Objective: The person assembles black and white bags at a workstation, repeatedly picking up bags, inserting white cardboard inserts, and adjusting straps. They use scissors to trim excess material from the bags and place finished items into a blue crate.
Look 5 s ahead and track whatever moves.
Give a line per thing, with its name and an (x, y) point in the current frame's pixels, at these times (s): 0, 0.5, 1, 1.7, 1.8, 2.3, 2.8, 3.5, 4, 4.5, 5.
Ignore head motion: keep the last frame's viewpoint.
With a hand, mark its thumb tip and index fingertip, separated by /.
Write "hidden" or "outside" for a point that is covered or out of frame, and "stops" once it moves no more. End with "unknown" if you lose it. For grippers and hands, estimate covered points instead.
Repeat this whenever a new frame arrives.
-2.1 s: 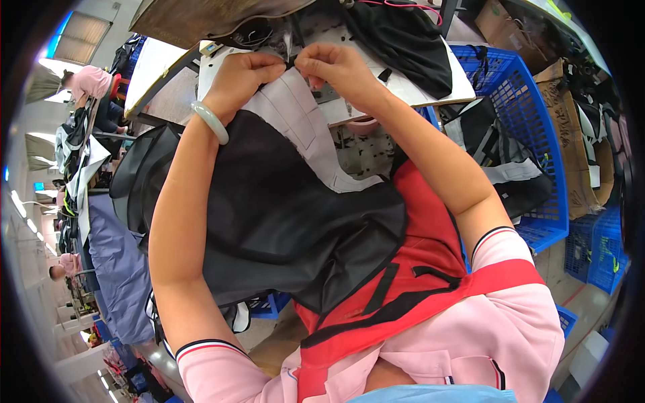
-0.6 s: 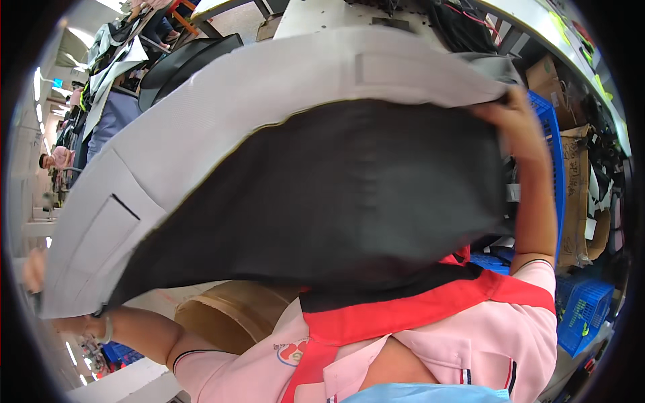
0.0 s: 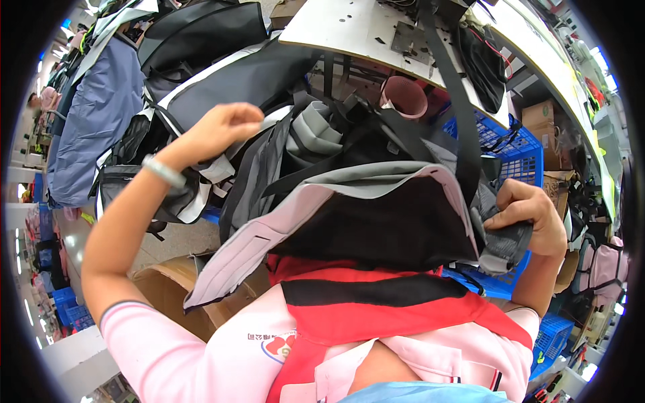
black and white bag with yellow zipper: (353, 191) (494, 146) (481, 162) (453, 148) (549, 94) (485, 160) (460, 118) (430, 114) (425, 122) (420, 125) (437, 176)
left hand: (257, 130)/(260, 122) (330, 106)/(334, 97) (349, 208)/(378, 193) (396, 87)/(389, 88) (400, 114)/(390, 109) (421, 101)/(420, 92) (414, 59)/(409, 59) (415, 29)/(409, 27) (417, 22)/(413, 19) (369, 4)/(362, 10) (276, 130)/(263, 120)
right hand: (497, 242)/(490, 225) (496, 249)/(487, 240) (450, 77)/(441, 63) (458, 150)/(450, 144) (436, 245)/(433, 235) (485, 67)/(474, 57) (435, 78)/(429, 77) (435, 44)/(434, 50) (433, 36)/(430, 36) (495, 55)/(480, 58) (464, 181)/(493, 159)

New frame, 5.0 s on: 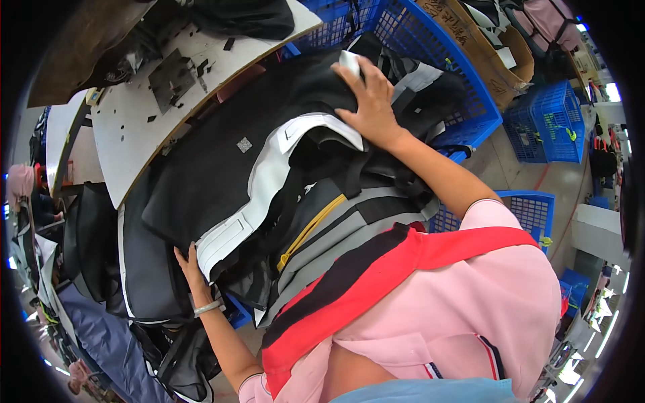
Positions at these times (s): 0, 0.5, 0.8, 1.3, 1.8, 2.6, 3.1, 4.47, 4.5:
black and white bag with yellow zipper: (292, 181) (449, 156) (499, 42) (337, 94) stops
dark gray bag with white band: (146, 267) (146, 267) (146, 267) (146, 267) (146, 267) (130, 324) (145, 296) (147, 322) (147, 321)
left hand: (192, 245)/(181, 244) (266, 184)/(245, 166) (431, 59)/(395, 24) (258, 187)/(256, 181) (187, 272)/(172, 269) (191, 304)/(179, 303) (236, 256)/(243, 265) (201, 362)/(196, 370) (199, 357)/(193, 365)
right hand: (342, 110)/(339, 67) (484, 49)/(497, 25) unknown

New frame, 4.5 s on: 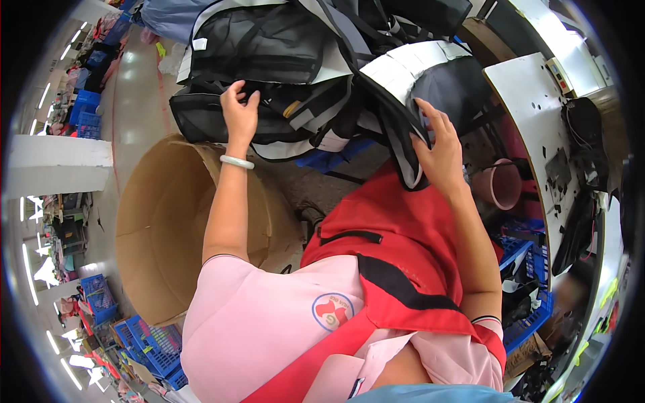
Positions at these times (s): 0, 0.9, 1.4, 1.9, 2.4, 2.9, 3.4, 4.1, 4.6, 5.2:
black mesh bag with white trim: (267, 86) (270, 86) (243, 101) (265, 114) (296, 135) (283, 169) (276, 173) (262, 181) stops
dark gray bag with white band: (418, 91) (420, 86) (416, 91) (444, 101) (444, 101) (444, 101) (444, 101) (412, 90) (403, 86) (378, 98)
left hand: (257, 93)/(243, 82) (197, 97)/(176, 90) (139, 28)/(134, 29) unknown
right hand: (417, 138)/(419, 102) (445, 134)/(442, 104) (437, 111)/(439, 84) (375, 159)/(369, 141) (333, 223)/(311, 186) (327, 249)/(309, 244) (377, 171)/(376, 144) (379, 210)/(383, 194) (377, 209)/(384, 192) (326, 226)/(326, 213)

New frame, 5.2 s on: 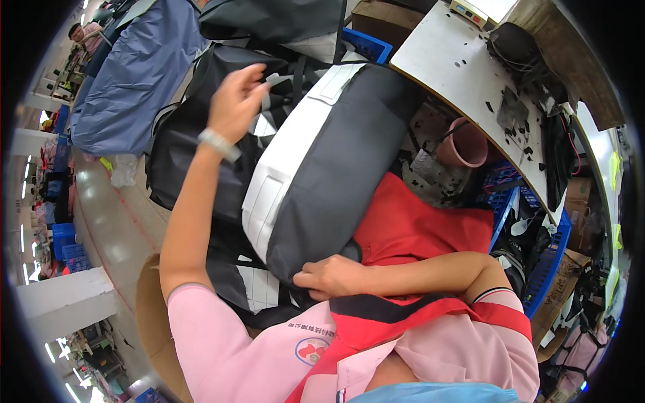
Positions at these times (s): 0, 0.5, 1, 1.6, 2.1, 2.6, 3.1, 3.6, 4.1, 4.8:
dark gray bag with white band: (297, 161) (319, 154) (326, 152) (286, 139) (261, 45) stops
black and white bag with mesh panel: (274, 22) (279, 23) (275, 21) (183, 15) (232, 110) (228, 162) (323, 216) (335, 251) (312, 277) (398, 283)
left hand: (262, 86)/(259, 67) (306, 53)/(304, 38) (349, 46)/(345, 18) (123, 79)/(124, 69) (321, 219)/(330, 236) (353, 308)/(365, 290) (227, 141)/(210, 132) (424, 290)/(429, 265) (140, 262)/(128, 259) (455, 183)/(459, 176)
right hand: (312, 294)/(306, 284) (309, 298)/(299, 291) (304, 287)/(298, 284) (323, 263)/(325, 258) (423, 159)/(414, 126) (339, 253)/(316, 247) (444, 240)/(432, 236) (496, 160)/(489, 150) (431, 220)/(425, 221) (492, 215)/(487, 209)

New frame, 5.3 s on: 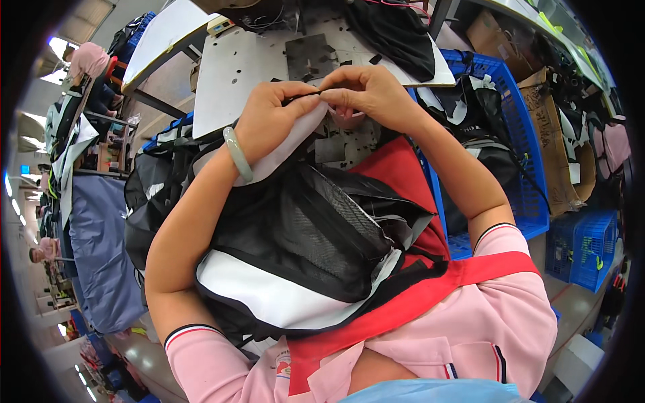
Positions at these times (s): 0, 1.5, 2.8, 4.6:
black and white bag with mesh panel: (302, 232) (295, 195) (293, 190) (257, 238)
left hand: (315, 101)/(319, 97) (277, 44)/(282, 44) (283, 64)/(285, 67) (143, 164)/(147, 151)
right hand: (328, 91)/(324, 94) (332, 60)/(329, 60) (288, 87)/(282, 83) (425, 149)/(418, 146)

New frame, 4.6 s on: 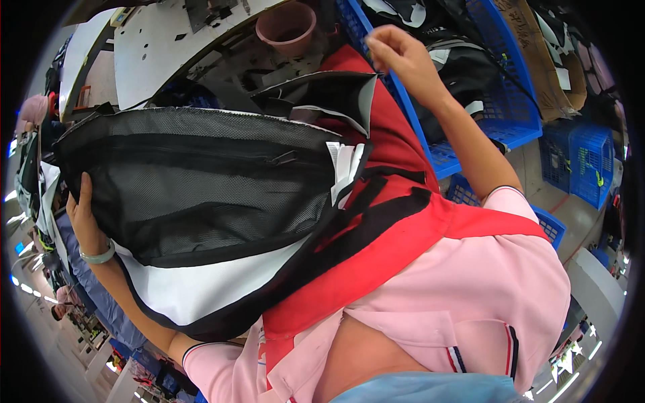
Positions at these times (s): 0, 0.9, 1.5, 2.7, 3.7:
black and white bag with mesh panel: (217, 201) (329, 127) (298, 102) (268, 100) (273, 76)
left hand: (87, 184)/(87, 169) (478, 154)/(495, 123) (453, 131)/(455, 103) (199, 54)/(207, 58) outside
right hand: (369, 51)/(361, 50) (289, 26)/(290, 21) (250, 10)/(265, 7) (238, 40)/(250, 23) (208, 1)/outside

